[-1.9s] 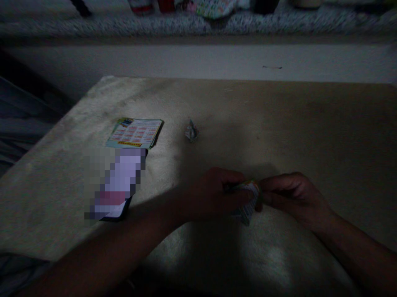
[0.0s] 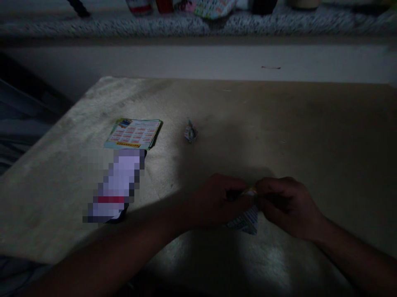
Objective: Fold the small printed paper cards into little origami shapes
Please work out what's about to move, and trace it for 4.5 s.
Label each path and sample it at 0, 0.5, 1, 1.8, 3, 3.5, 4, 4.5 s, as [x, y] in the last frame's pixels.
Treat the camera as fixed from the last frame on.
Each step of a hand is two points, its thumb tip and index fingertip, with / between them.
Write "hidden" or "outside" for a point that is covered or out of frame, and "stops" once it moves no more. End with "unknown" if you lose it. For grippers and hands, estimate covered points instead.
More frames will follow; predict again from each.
folded printed paper card: [246, 214] [247, 213] [246, 211] [252, 174] [252, 161] [253, 162] stops
left hand: [257, 201]/[240, 212] [258, 198]/[240, 210] [257, 196]/[240, 208] [244, 179]/[242, 171] [233, 171]/[232, 170] [235, 173]/[233, 174] [234, 170]/[228, 172] [235, 171]/[229, 159]
right hand: [257, 201]/[266, 211] [256, 198]/[266, 211] [257, 194]/[263, 207] [260, 177]/[265, 163] [273, 178]/[278, 173] [273, 177]/[274, 175] [271, 175]/[273, 178] [272, 171]/[275, 175]

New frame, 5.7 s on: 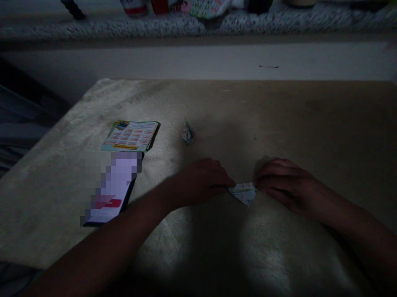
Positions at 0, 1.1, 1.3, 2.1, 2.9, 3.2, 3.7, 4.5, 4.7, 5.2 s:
folded printed paper card: [244, 192] [258, 203] [257, 201] [261, 218] [259, 222] [255, 218] [256, 223] [262, 221] [261, 221] [254, 210]
left hand: [229, 191]/[237, 191] [248, 199]/[251, 186] [250, 194]/[245, 182] [252, 197]/[249, 198] [248, 201]/[244, 201] [247, 201]/[243, 201] [243, 201]/[238, 206] [244, 204]/[233, 212] [245, 204]/[237, 210] [243, 194]/[231, 203]
right hand: [263, 192]/[255, 191] [253, 194]/[260, 201] [254, 190]/[257, 199] [254, 201]/[254, 208] [251, 205]/[259, 217] [250, 201]/[256, 214] [250, 203]/[260, 218] [250, 198]/[261, 212] [250, 198]/[261, 213] [251, 191]/[251, 200]

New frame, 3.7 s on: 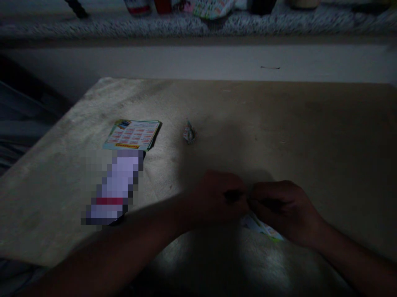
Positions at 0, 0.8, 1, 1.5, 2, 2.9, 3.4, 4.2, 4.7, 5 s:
folded printed paper card: [257, 223] [262, 221] [262, 221] [255, 210] [246, 185] [234, 178] [232, 182] stops
left hand: [244, 201]/[239, 206] [245, 204]/[233, 211] [245, 204]/[238, 210] [244, 194]/[232, 203] [245, 177]/[241, 184] [252, 187]/[248, 195] [254, 195]/[245, 198] [250, 196]/[244, 196] [249, 192]/[241, 193] [252, 194]/[242, 195]
right hand: [251, 203]/[260, 218] [251, 198]/[262, 212] [251, 198]/[261, 214] [252, 192]/[251, 201] [258, 185]/[257, 184] [259, 194]/[259, 192] [258, 189]/[261, 184] [254, 190]/[257, 200] [252, 192]/[255, 204] [252, 189]/[255, 202]

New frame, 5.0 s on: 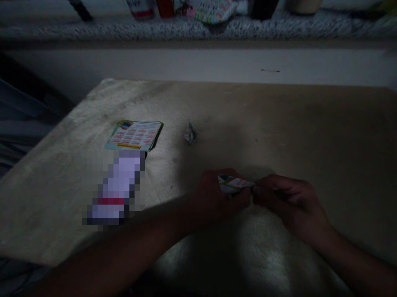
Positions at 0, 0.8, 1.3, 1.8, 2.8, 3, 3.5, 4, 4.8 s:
folded printed paper card: [233, 184] [230, 179] [236, 174] [232, 184] [249, 180] [253, 176] [256, 185] [259, 185] [254, 190]
left hand: [252, 195]/[243, 196] [250, 191]/[241, 193] [252, 188]/[240, 170] [253, 191]/[247, 171] [251, 209]/[247, 166] [246, 191]/[242, 167] [251, 200]/[248, 184] [249, 200]/[248, 180] [245, 207]/[252, 197]
right hand: [253, 190]/[256, 202] [256, 188]/[256, 200] [258, 187]/[256, 190] [254, 190]/[256, 195] [265, 194]/[252, 202] [266, 187]/[248, 192] [278, 204]/[256, 211] [261, 198]/[254, 192] [260, 206]/[256, 202]

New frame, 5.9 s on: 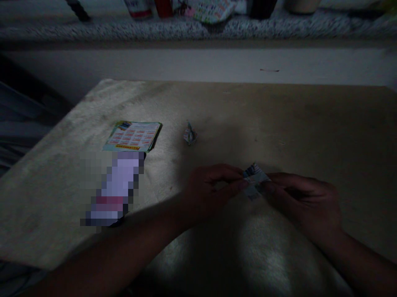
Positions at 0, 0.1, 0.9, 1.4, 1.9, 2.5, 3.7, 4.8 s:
folded printed paper card: [254, 181] [254, 181] [254, 188] [251, 191] [254, 194] [255, 211] [250, 203] [252, 195]
left hand: [248, 187]/[247, 185] [249, 185]/[246, 183] [254, 191]/[253, 186] [254, 192]/[251, 189] [249, 194]/[244, 195] [252, 205]/[241, 211] [246, 201]/[235, 207] [246, 196]/[236, 204]
right hand: [263, 187]/[263, 185] [262, 185]/[263, 185] [256, 191]/[261, 190] [256, 194]/[264, 193] [261, 189]/[276, 164] [257, 203]/[255, 205] [256, 198]/[250, 200] [260, 189]/[259, 191]

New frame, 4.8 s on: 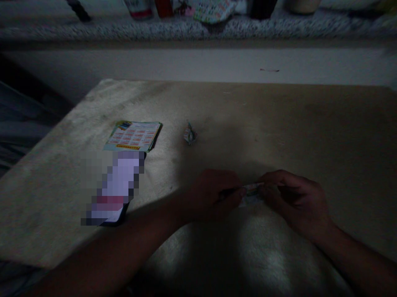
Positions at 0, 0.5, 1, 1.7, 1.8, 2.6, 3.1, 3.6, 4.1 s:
folded printed paper card: [252, 195] [254, 201] [254, 201] [254, 200] [253, 199] [250, 193] [250, 189] [260, 198] [260, 184]
left hand: [246, 196]/[236, 203] [249, 207]/[232, 212] [249, 208]/[233, 213] [247, 206]/[234, 212] [247, 205]/[233, 211] [244, 199]/[230, 205] [243, 193]/[230, 203] [253, 204]/[246, 216] [254, 197]/[253, 210]
right hand: [260, 189]/[259, 190] [261, 192]/[257, 194] [260, 191]/[258, 190] [262, 193]/[260, 193] [262, 193]/[261, 195] [260, 190]/[260, 194] [260, 190]/[261, 191] [255, 200]/[256, 203] [252, 202]/[253, 202]

